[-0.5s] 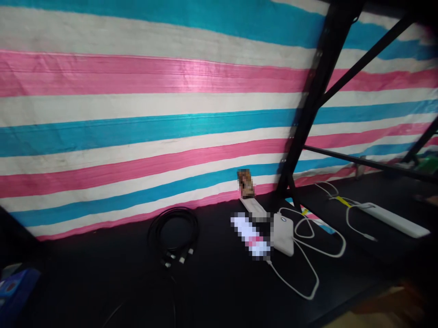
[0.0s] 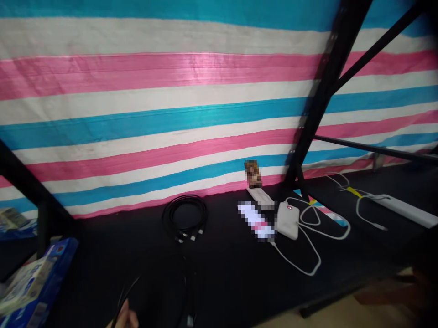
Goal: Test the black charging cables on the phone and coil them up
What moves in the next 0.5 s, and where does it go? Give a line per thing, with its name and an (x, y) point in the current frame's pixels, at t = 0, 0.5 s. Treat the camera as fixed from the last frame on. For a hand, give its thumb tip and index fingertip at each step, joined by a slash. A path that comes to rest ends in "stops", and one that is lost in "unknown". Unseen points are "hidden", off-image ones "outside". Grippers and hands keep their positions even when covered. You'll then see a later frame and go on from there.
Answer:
black charging cable: (156, 296) outside

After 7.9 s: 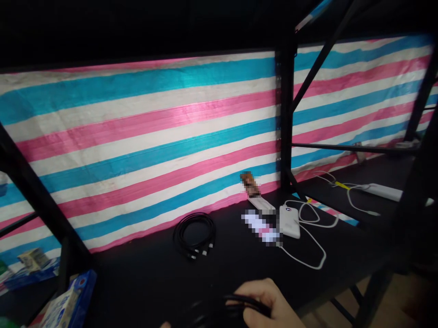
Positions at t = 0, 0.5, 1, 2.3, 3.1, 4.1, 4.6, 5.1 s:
black charging cable: hidden (214, 269) (196, 258) (194, 231) stops

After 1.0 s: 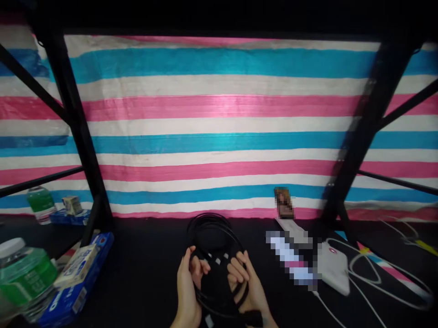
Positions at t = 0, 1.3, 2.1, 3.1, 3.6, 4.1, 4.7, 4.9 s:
black charging cable: (219, 272) (210, 233) stops
left hand: (193, 251)/(198, 252) (189, 232)/(187, 227) (187, 246)/(184, 237) stops
right hand: (247, 253)/(243, 266) (233, 230)/(232, 222) (234, 243)/(235, 233) stops

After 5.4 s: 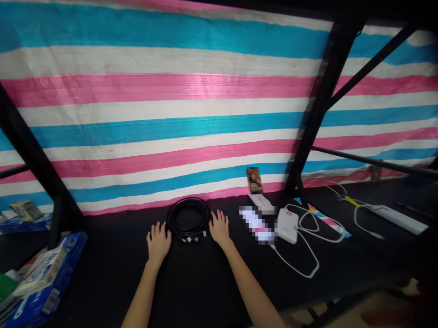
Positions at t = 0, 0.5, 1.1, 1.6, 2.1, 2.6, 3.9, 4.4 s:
black charging cable: (188, 216) (188, 216) (185, 219) (127, 243) (118, 243) (118, 242) (118, 242) hidden
bundle of coiled black cables: (188, 219) (188, 219) (186, 222) (130, 244) (121, 243) stops
left hand: (167, 231)/(165, 223) (173, 226)/(174, 217) (194, 240)/(187, 233) (135, 261)/(126, 259) (115, 263)/(115, 257) (109, 263)/(115, 260) unknown
right hand: (211, 220)/(212, 212) (211, 220)/(212, 212) (211, 221)/(212, 212) (192, 231)/(190, 224) (192, 238)/(189, 231) (193, 239)/(189, 234) (182, 254)/(181, 239) (182, 257)/(181, 241)

